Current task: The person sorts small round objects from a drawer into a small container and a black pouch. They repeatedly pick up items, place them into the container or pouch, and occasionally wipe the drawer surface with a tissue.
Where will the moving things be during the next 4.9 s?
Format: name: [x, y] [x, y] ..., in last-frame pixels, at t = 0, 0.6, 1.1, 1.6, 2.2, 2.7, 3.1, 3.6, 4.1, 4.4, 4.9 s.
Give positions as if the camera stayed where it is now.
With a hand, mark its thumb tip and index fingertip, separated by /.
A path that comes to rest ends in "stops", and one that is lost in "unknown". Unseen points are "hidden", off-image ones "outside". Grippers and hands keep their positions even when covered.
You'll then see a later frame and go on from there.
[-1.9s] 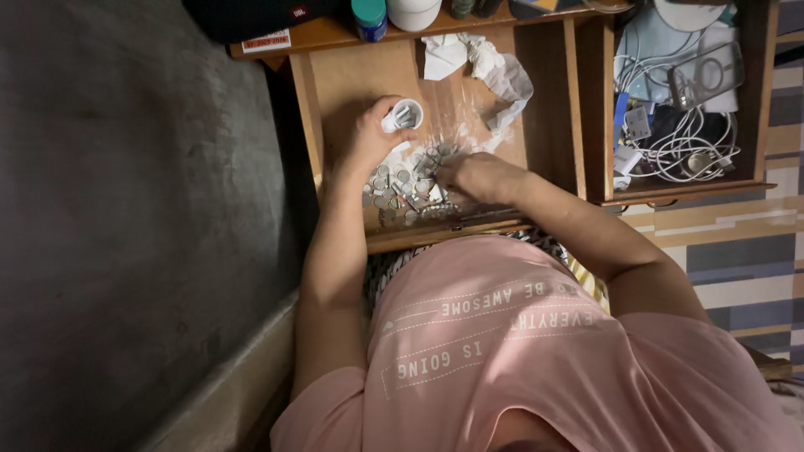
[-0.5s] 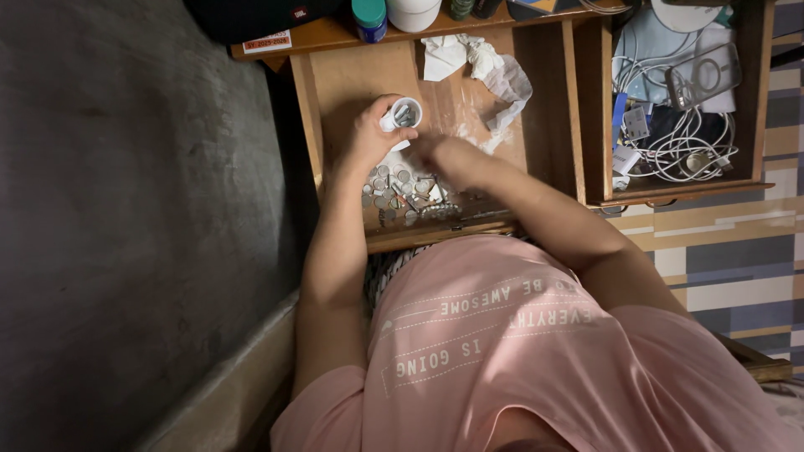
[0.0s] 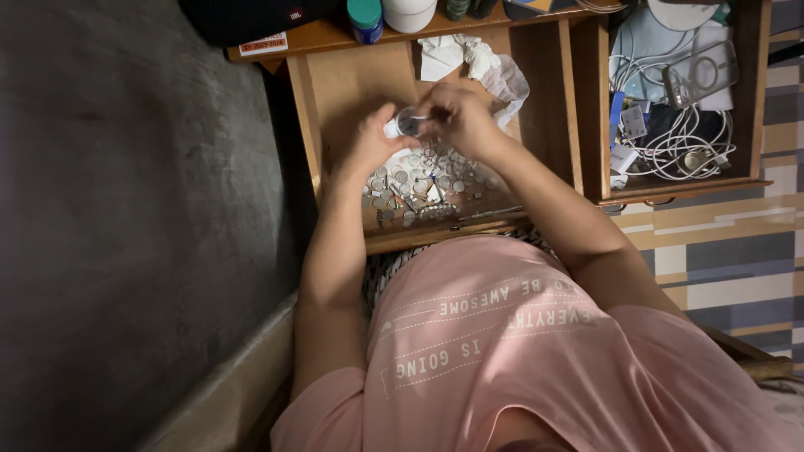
small white plastic container: [404, 123] [404, 120] [404, 117] [402, 114] [401, 114] [400, 111] [398, 112] [386, 101] stops
small white tissue: [398, 148] [400, 150] [400, 147] [399, 146] [398, 146] [397, 143] [397, 143] [391, 132] stops
left hand: [417, 144]/[396, 121] [416, 138]/[405, 106] [416, 135]/[404, 104] [415, 134]/[401, 102] [415, 133]/[401, 99] [414, 130]/[398, 98] [413, 130]/[398, 99] [403, 114]/[385, 89] [401, 114]/[381, 89] [402, 117]/[380, 90] [396, 118]/[377, 93]
right hand: [418, 130]/[420, 118] [450, 196]/[429, 188] [428, 180]/[416, 176] [422, 171]/[417, 166] [420, 198]/[413, 185] [420, 210]/[410, 207] [422, 202]/[408, 199] [398, 175]/[388, 177] [408, 190]/[394, 187] [412, 185]/[403, 178] [443, 125]/[439, 127]

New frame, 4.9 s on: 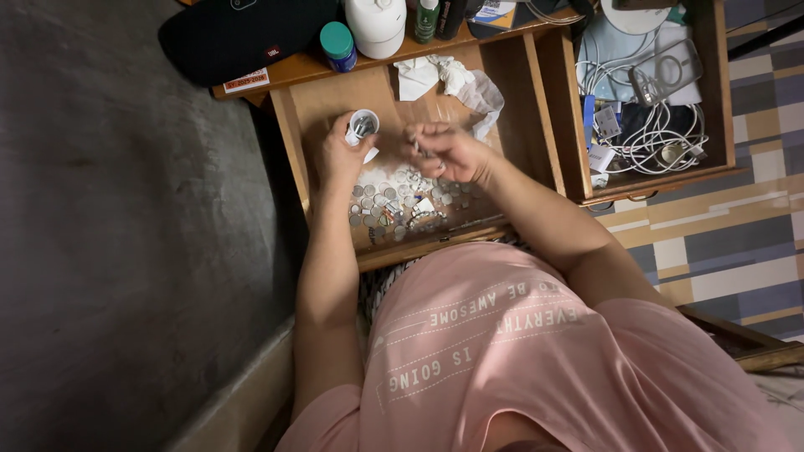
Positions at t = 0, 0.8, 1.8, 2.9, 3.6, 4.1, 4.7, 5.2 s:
small white tissue: [369, 154] [370, 156] [362, 153] [345, 136] [380, 163] [358, 147] stops
left hand: [376, 136]/[355, 115] [380, 138]/[355, 116] [373, 134]/[337, 100] [341, 109]/[335, 99] [398, 162]/[398, 150] [363, 126]/[363, 124] [362, 129]/[357, 127] [354, 116]/[351, 118]
right hand: [418, 139]/[414, 142] [439, 96]/[435, 125] [419, 118]/[413, 141] [396, 200]/[392, 190] [410, 149]/[407, 156] [410, 168]/[413, 166] [406, 168]/[400, 159] [424, 220]/[418, 215]

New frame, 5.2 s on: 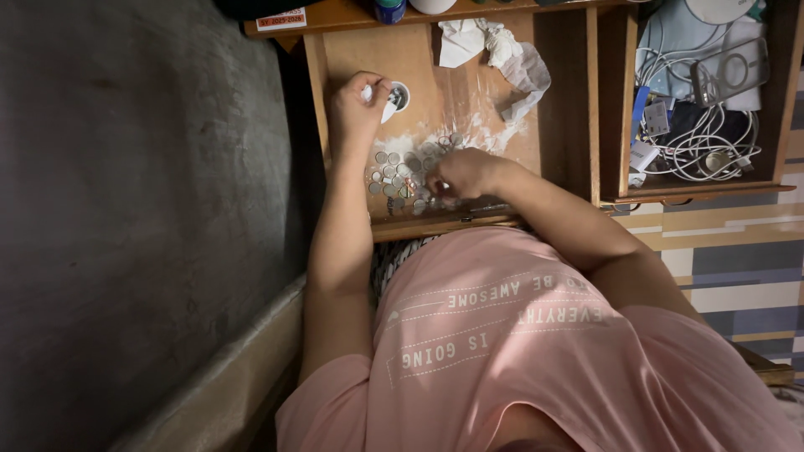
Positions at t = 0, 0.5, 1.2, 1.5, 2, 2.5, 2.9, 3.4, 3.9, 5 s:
small white tissue: [384, 109] [387, 113] [425, 148] [420, 148] [409, 139] [404, 123] [401, 117] stops
left hand: [387, 80]/[383, 82] [390, 84]/[386, 85] [444, 150]/[441, 144] [443, 143]/[445, 139] [429, 123]/[428, 122] [408, 96]/[412, 103] [402, 90]/[407, 98] [403, 93]/[408, 98] [403, 94]/[406, 99] [399, 89]/[404, 98]
right hand: [443, 201]/[437, 196] [452, 198]/[444, 192] [466, 135]/[463, 132] [449, 138]/[451, 133] outside outside [456, 172]/[449, 160] [454, 178]/[449, 168] [460, 160]/[454, 158] [526, 94]/[528, 97]

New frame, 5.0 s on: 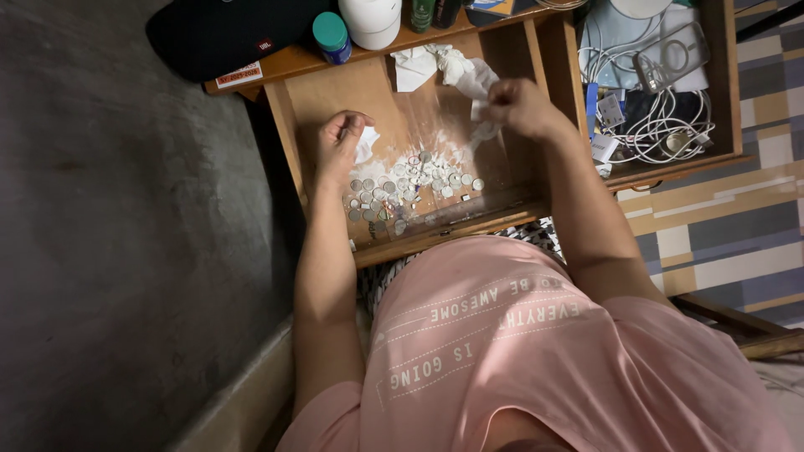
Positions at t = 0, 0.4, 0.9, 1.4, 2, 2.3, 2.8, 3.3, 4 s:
clear plastic ruler: [475, 207] [475, 207] [475, 207] [460, 209] [440, 179] [482, 88] [589, 59] [619, 76] [609, 93]
long crumpled translucent white wipe: [479, 85] [483, 87] [493, 98] stops
right hand: [483, 103]/[487, 105] [482, 135]/[482, 121] [459, 177]/[459, 171] [451, 192]/[451, 191] [467, 186]/[463, 185] [491, 116]/[495, 113] [618, 33]/[628, 36] [649, 81]/[651, 74] [453, 152]/[449, 140]

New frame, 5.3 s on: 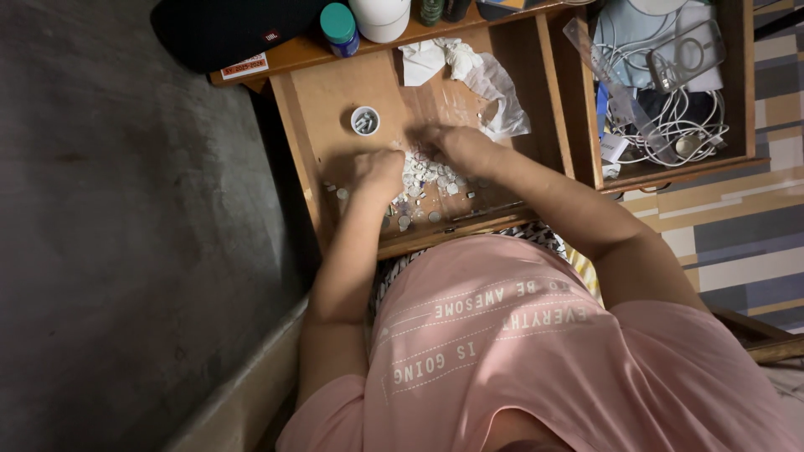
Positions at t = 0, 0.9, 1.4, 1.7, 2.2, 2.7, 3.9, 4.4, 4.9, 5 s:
small white tissue: [402, 176] [392, 157] [355, 130] [346, 127] stops
left hand: [390, 177]/[395, 169] [414, 146]/[401, 148] [342, 101]/[349, 108] [323, 100]/[338, 109] [324, 100]/[336, 105] [329, 99]/[342, 106] [325, 98]/[337, 102] stops
right hand: [432, 157]/[414, 135] [459, 149]/[455, 136] [408, 110]/[399, 105] [384, 97]/[381, 97] [368, 120]/[364, 116] [415, 74]/[409, 95] [436, 88]/[425, 87] [440, 63]/[433, 84] [433, 71]/[424, 83] [435, 70]/[425, 83]

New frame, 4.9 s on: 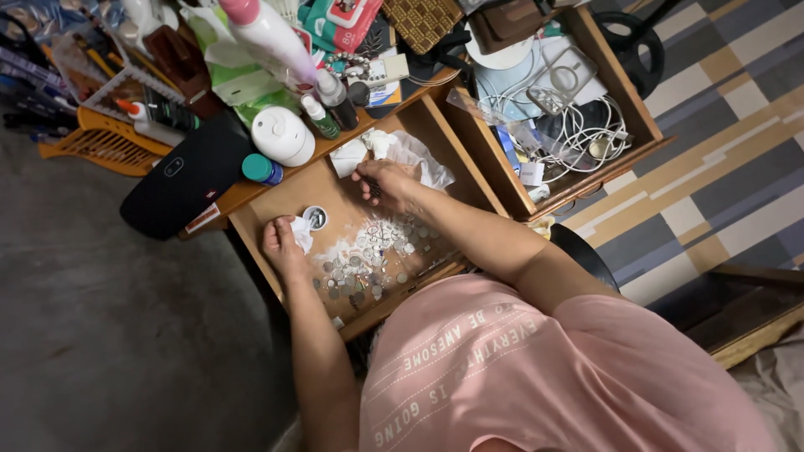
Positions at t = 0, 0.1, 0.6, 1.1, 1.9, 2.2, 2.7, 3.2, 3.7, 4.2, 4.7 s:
small white tissue: [301, 234] [302, 233] [306, 233] [308, 233] [310, 234] [311, 233] [311, 234] [319, 238] [338, 241] [342, 240] [345, 242]
brown woven-pattern wallet: [421, 19] [421, 19] [421, 19] [421, 19] [421, 19] [421, 19] [421, 19] [421, 19] [421, 19] [415, 23] [396, 62]
left hand: [279, 219]/[291, 220] [280, 219]/[292, 220] [286, 219]/[297, 220] [286, 217]/[299, 219] [290, 218]/[301, 220] [290, 217]/[301, 220] [290, 218]/[301, 220] [300, 220]/[308, 221] [319, 226]/[331, 223] [327, 224]/[338, 220] [342, 228]/[343, 216]
right hand: [360, 166]/[356, 177] [362, 164]/[357, 177] [364, 163]/[360, 177] [365, 163]/[361, 176] [377, 145]/[369, 158] [379, 142]/[380, 158] [371, 161]/[364, 162] [397, 120]/[391, 116] [470, 52]/[461, 52] [435, 40]/[437, 51] [438, 90]/[446, 93]

